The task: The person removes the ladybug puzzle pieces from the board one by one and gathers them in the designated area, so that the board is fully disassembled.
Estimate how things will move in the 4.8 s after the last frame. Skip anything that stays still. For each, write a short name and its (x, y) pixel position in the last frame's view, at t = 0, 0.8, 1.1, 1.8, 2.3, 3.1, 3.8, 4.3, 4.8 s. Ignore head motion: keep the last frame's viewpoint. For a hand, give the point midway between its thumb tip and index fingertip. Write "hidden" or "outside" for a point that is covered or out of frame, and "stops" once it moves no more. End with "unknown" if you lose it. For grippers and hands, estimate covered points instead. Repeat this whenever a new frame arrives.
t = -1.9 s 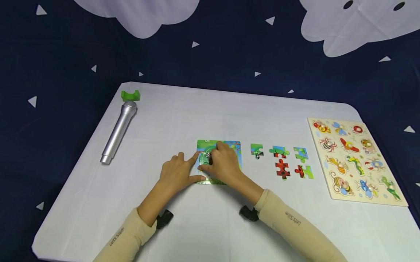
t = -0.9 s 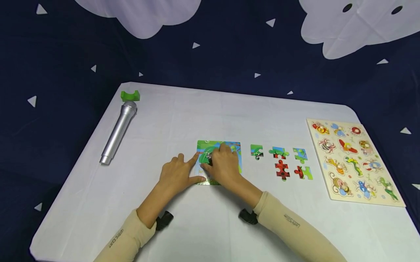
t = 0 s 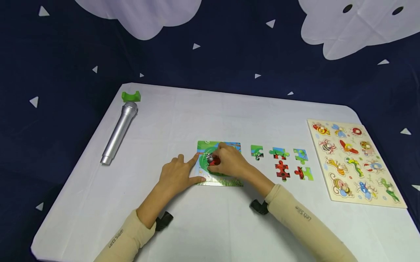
green puzzle piece with ladybug face: (209, 161) (247, 169) (258, 170) (261, 170) hidden hidden hidden hidden hidden
left hand: (202, 167) (203, 168) (203, 168) (203, 168) (216, 178) stops
right hand: (212, 164) (249, 169) (261, 171) (256, 170) (234, 176) (232, 176) (234, 176) (238, 178) (238, 186)

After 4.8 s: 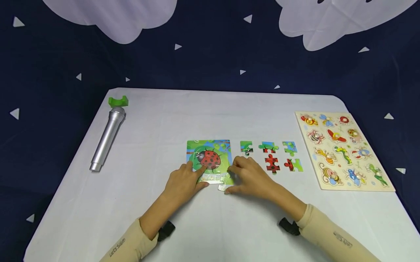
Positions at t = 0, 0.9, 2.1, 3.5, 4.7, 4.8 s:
lime and white corner puzzle piece: (226, 184) (244, 185) (302, 187) stops
grassy edge puzzle piece with ladybug legs: (210, 177) (210, 177) (210, 177) (209, 177) (232, 171) (241, 172)
left hand: (208, 177) (207, 177) (207, 177) (198, 174) stops
right hand: (228, 183) (246, 186) (301, 187) (215, 174) (238, 174) (246, 175)

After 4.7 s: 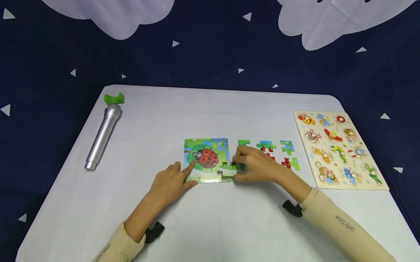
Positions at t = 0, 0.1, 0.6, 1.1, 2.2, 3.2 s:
grassy edge puzzle piece with ladybug legs: (230, 170) (239, 171) (268, 182) (275, 185) (277, 183) hidden
pale green grassy corner puzzle piece: (193, 175) (193, 175) (193, 175) (193, 175) (193, 175) (203, 170)
left hand: (196, 173) (196, 173) (197, 173) (196, 174) (188, 174) (187, 173)
right hand: (236, 173) (244, 174) (273, 183) (278, 185) (196, 171) (203, 170)

